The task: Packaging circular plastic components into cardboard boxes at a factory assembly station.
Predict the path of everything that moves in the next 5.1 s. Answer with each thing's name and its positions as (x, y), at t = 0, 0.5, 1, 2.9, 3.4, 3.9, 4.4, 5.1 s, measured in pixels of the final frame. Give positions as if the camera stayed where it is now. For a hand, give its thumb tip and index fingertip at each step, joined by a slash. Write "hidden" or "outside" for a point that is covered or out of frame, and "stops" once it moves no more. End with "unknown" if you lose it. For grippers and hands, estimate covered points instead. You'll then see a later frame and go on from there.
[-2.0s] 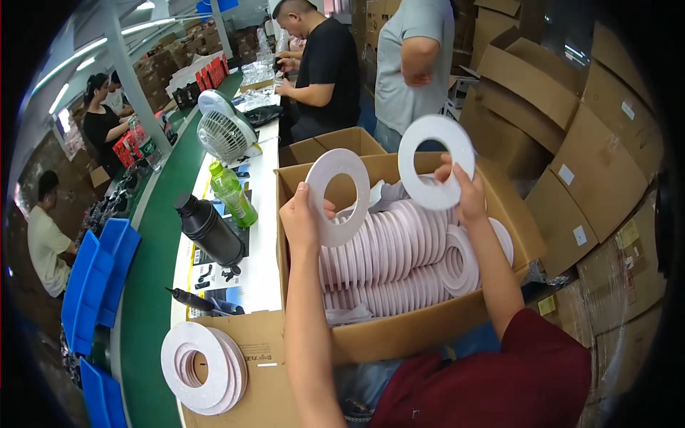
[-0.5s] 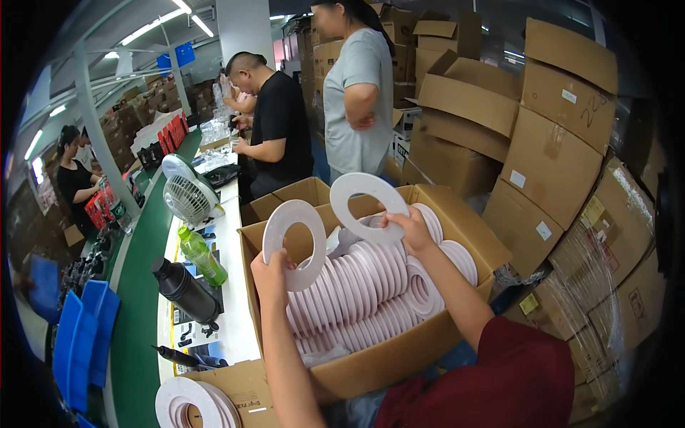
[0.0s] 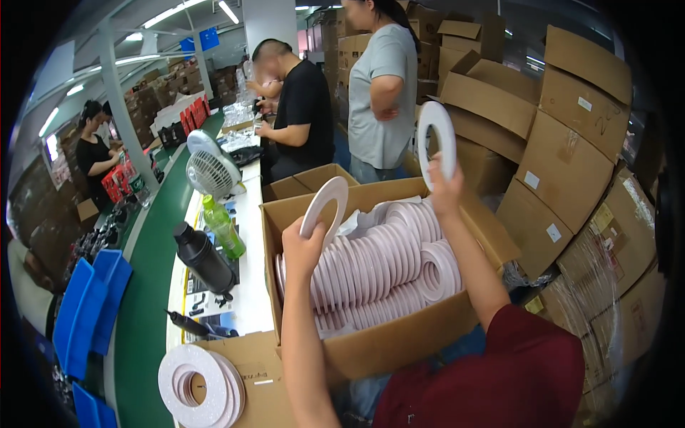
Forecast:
white plastic ring: (324, 213) (327, 213) (328, 214) (325, 217) (294, 254) (183, 396) hidden hidden
white plastic ring: (437, 146) (399, 163) (393, 176) (348, 222) (296, 253) (181, 392) (186, 396) (193, 379)
left hand: (318, 223)/(318, 221) (321, 230)/(321, 228) (320, 229)/(317, 226) (293, 213)/(318, 211) (271, 249)/(257, 238) (163, 389)/(145, 388) (182, 394)/(145, 382) (254, 373)/(220, 337)
right hand: (423, 172)/(422, 168) (392, 194)/(395, 189) (386, 216)/(386, 210) (373, 210)/(371, 194) (365, 242)/(357, 218) (367, 254)/(353, 245) (363, 261)/(351, 254) (433, 239)/(431, 231)

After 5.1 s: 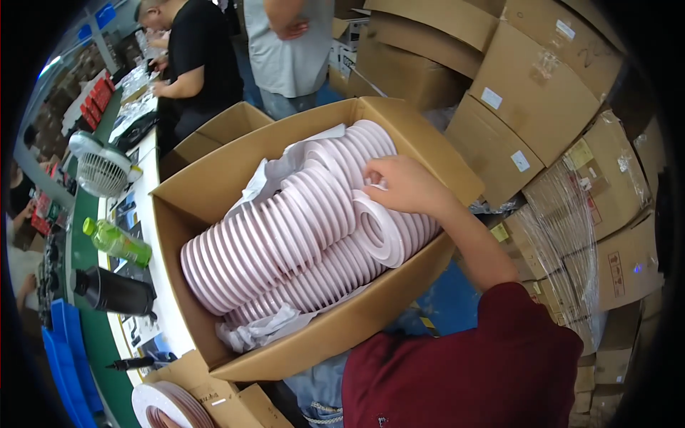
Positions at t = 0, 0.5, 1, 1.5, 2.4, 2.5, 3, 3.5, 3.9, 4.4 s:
white plastic ring: (163, 415) (163, 415) (166, 410) (170, 420) outside outside outside outside stops
left hand: (210, 392)/(164, 368) (180, 374)/(164, 363) (193, 399)/(177, 402) (201, 417)/(195, 422) outside outside outside outside outside outside
right hand: (371, 189)/(368, 177) (311, 222)/(314, 211) unknown

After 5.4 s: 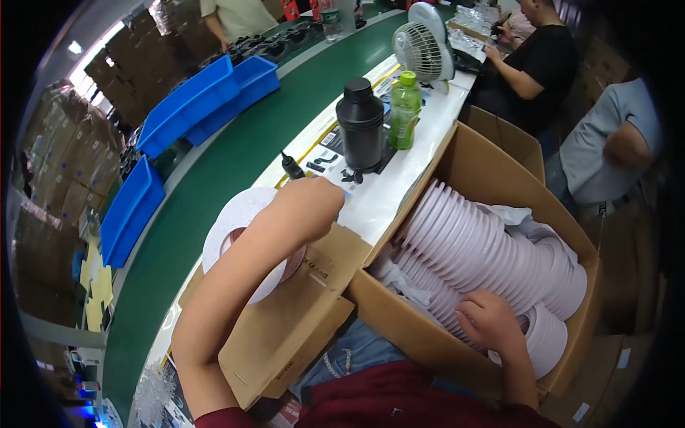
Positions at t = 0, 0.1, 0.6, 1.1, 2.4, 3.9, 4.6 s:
left hand: (324, 216)/(317, 214) (331, 208)/(327, 204) (327, 226)/(327, 221) (411, 300)/(403, 295) (292, 417)/(288, 420) (288, 425)/(288, 424) (227, 398)/(219, 396)
right hand: (462, 314)/(465, 311) (462, 316)/(464, 313) (466, 318)/(469, 315) (513, 279)/(512, 277) (358, 310)/(358, 306) (368, 307)/(355, 313) (367, 313)/(358, 319)

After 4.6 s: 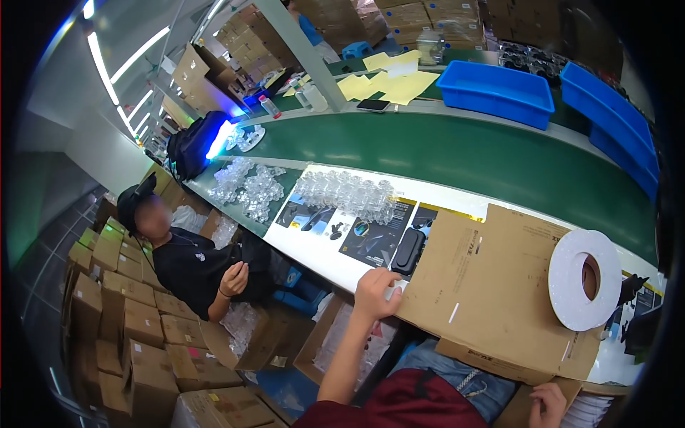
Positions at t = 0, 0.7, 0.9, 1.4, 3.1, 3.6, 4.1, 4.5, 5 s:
left hand: (399, 289)/(397, 280) (399, 287)/(394, 288) (400, 287)/(394, 287) (400, 287)/(396, 287) (397, 283)/(393, 284) (421, 288)/(413, 288) (504, 286)/(499, 279) (506, 293)/(501, 289) (493, 287)/(490, 284)
right hand: (540, 399)/(535, 395) (535, 397)/(533, 393) (534, 401)/(532, 390) (534, 402)/(533, 391) (556, 414)/(560, 404) outside outside outside unknown

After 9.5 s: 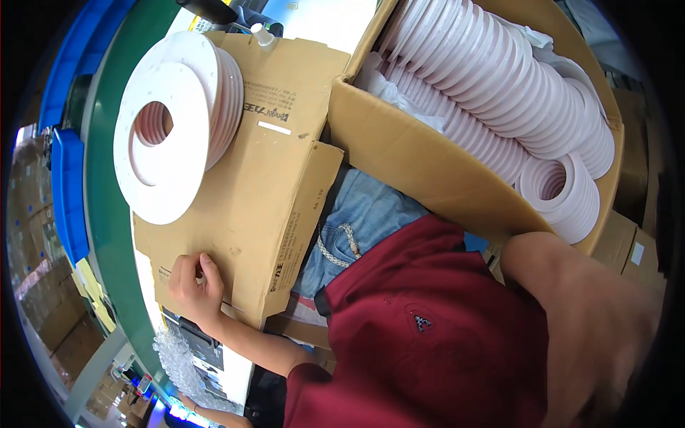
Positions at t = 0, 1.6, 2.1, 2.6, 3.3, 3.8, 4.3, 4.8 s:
flattened cardboard sheet: (246, 180) (246, 180) (246, 180) (246, 180) (237, 197) (241, 171) (224, 196) (214, 227)
black rectangular case: (198, 331) (198, 331) (198, 331) (198, 331) (198, 331) (198, 331) (198, 331) (210, 340)
left hand: (202, 254)/(203, 260) (208, 256)/(209, 262) (201, 250)/(201, 257) (228, 306)/(214, 314) (244, 315)/(240, 336) (274, 267)/(223, 272) (214, 321)/(191, 315) (222, 344)/(201, 346)

